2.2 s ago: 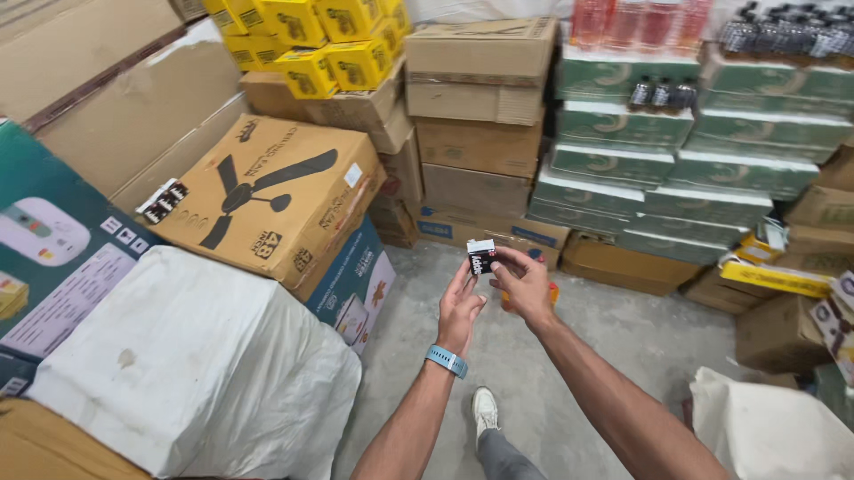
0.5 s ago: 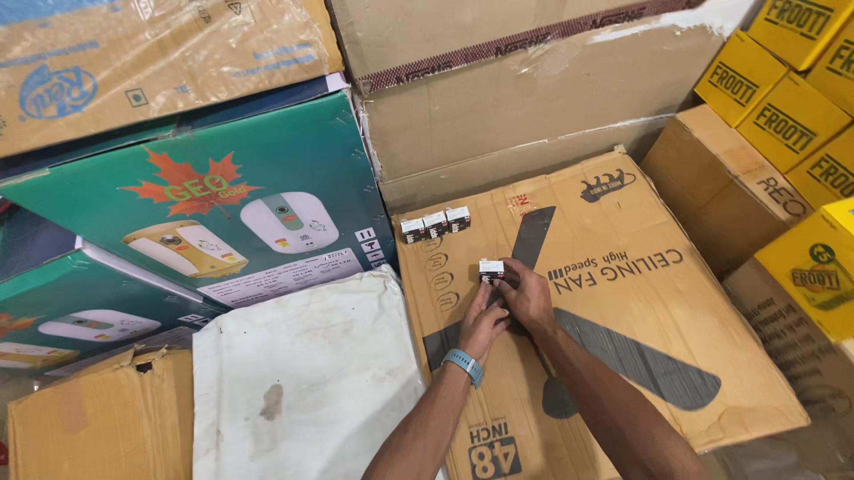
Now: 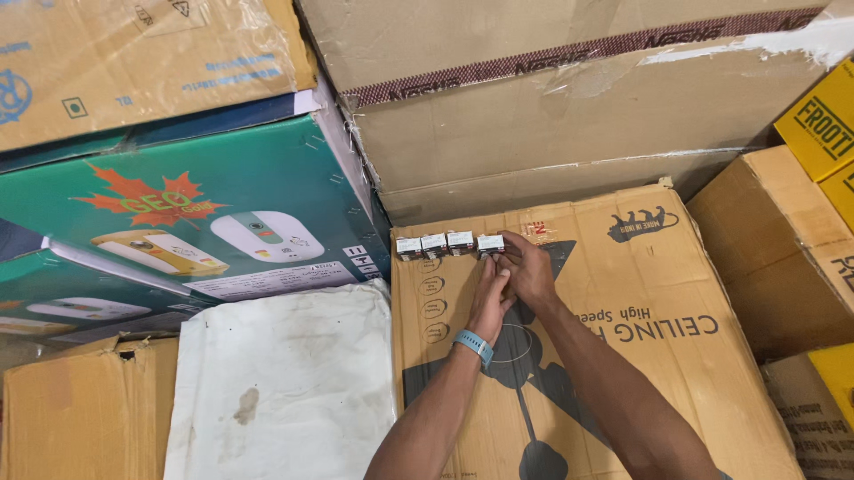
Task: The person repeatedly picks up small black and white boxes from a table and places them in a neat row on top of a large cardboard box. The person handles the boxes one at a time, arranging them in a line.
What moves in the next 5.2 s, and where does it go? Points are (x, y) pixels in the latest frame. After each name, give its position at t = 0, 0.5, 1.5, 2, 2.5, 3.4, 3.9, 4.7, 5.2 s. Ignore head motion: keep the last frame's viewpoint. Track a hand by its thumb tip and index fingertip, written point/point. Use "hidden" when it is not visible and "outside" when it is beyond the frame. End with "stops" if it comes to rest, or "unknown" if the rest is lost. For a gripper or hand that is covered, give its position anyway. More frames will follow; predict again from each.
small black and white juice carton: (490, 245) (484, 235) (490, 228) stops
left hand: (510, 268)/(487, 254) (488, 261)/(476, 247) (485, 315)/(479, 281) (477, 426)/(504, 376) outside unknown
right hand: (492, 259)/(494, 231) (490, 248)/(490, 219) (522, 300)/(522, 272) (566, 454)/(576, 406) outside unknown

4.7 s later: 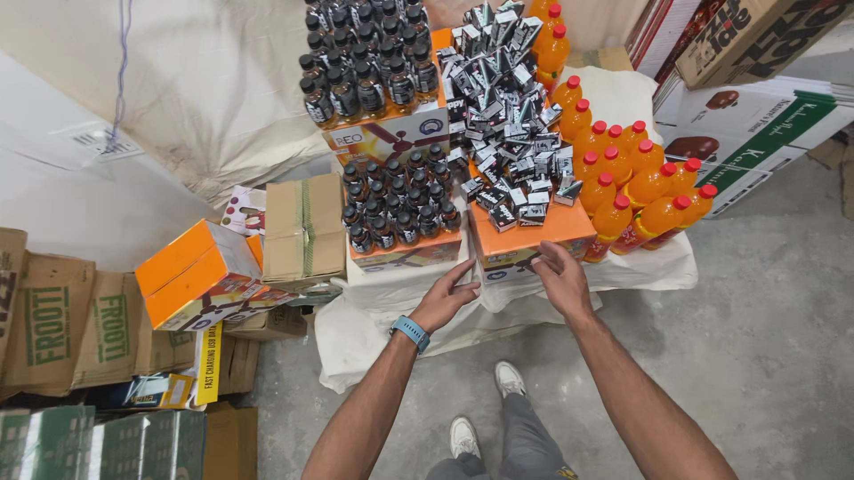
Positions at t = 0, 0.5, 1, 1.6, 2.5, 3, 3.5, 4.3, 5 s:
small black and white juice carton: (502, 216) (502, 216) (502, 216) (509, 196) (425, 202) (293, 420) outside outside hidden
left hand: (478, 296)/(475, 259) (503, 259)/(494, 242) (519, 250)/(495, 236) (523, 220)/(498, 190) (435, 227)/(409, 202) (319, 448)/(274, 435) outside outside unknown
right hand: (531, 264)/(540, 241) (513, 243)/(515, 224) (511, 235)/(518, 219) (524, 207)/(521, 198) (440, 205)/(435, 183) (307, 421)/(289, 395) outside outside unknown

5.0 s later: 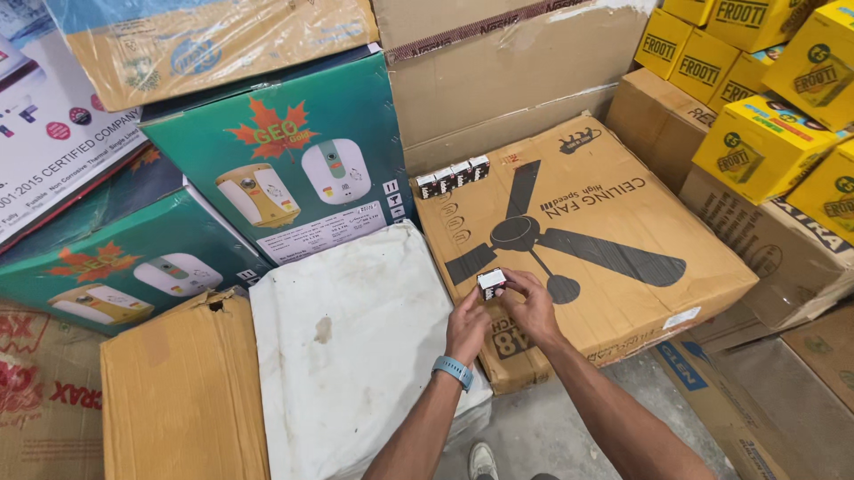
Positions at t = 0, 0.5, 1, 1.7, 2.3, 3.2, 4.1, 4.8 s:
small black and white juice carton: (491, 283) (457, 247) (433, 205) (426, 205) (434, 202) stops
left hand: (489, 318)/(477, 286) (466, 262)/(447, 243) (450, 215)/(426, 199) (440, 216)/(411, 209) (456, 219)/(448, 198) (637, 409)/(667, 379) unknown
right hand: (497, 294)/(500, 269) (463, 251)/(465, 234) (442, 210)/(439, 194) (443, 210)/(438, 193) (500, 205)/(500, 181) outside/(762, 470) unknown

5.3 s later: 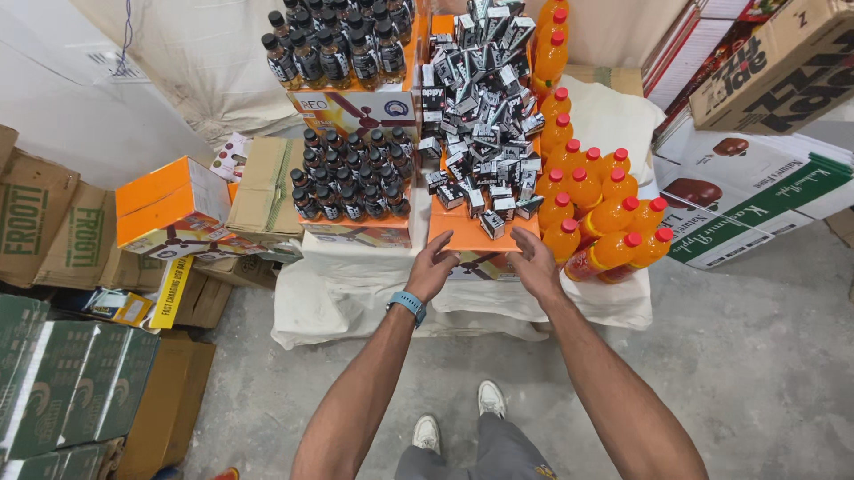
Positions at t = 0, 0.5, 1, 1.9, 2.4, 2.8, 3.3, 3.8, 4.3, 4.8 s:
small black and white juice carton: (491, 224) (493, 220) (492, 225) (349, 271) outside outside outside hidden hidden hidden
left hand: (459, 257)/(453, 227) (492, 232)/(474, 218) (488, 237)/(468, 224) (350, 281)/(329, 261) outside outside outside unknown
right hand: (507, 254)/(512, 223) (497, 232)/(507, 215) (495, 234)/(503, 223) (362, 279)/(354, 250) outside outside outside unknown

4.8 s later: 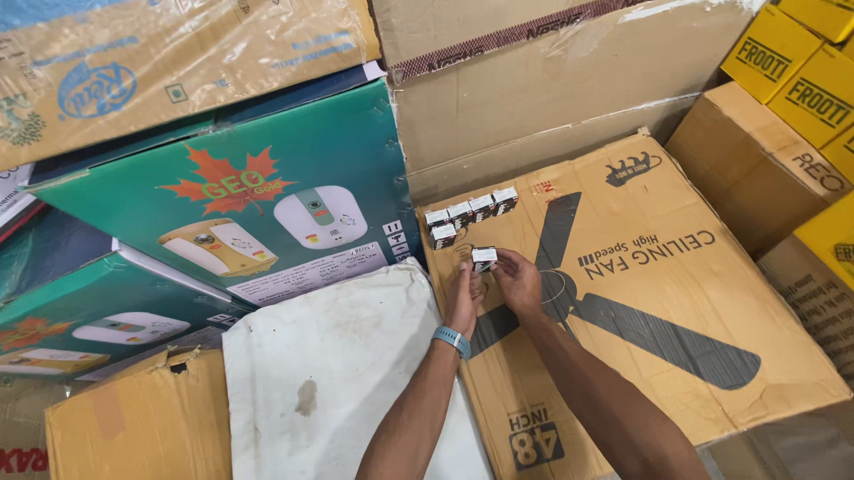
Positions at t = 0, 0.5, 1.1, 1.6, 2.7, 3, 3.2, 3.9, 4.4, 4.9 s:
small black and white juice carton: (484, 259) (466, 234) stops
left hand: (467, 260)/(474, 258) (474, 249)/(467, 239) (494, 275)/(494, 251) (516, 328)/(518, 271) outside unknown
right hand: (492, 265)/(495, 245) (479, 238)/(478, 221) (515, 245)/(512, 230) (569, 306)/(586, 266) outside unknown

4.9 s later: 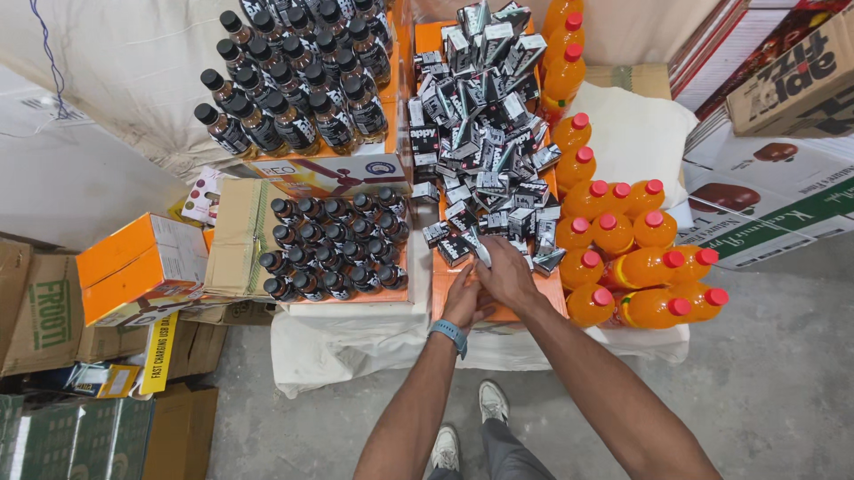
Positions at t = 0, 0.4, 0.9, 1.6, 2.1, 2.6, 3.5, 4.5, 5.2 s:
small black and white juice carton: (478, 248) (473, 245) (464, 276) (240, 425) outside outside outside outside outside
left hand: (489, 281)/(474, 265) (487, 275)/(482, 262) (452, 276)/(438, 262) (241, 442)/(207, 420) outside outside unknown
right hand: (477, 263)/(477, 238) (471, 257)/(479, 252) (478, 282)/(472, 253) (247, 436)/(224, 402) outside outside unknown

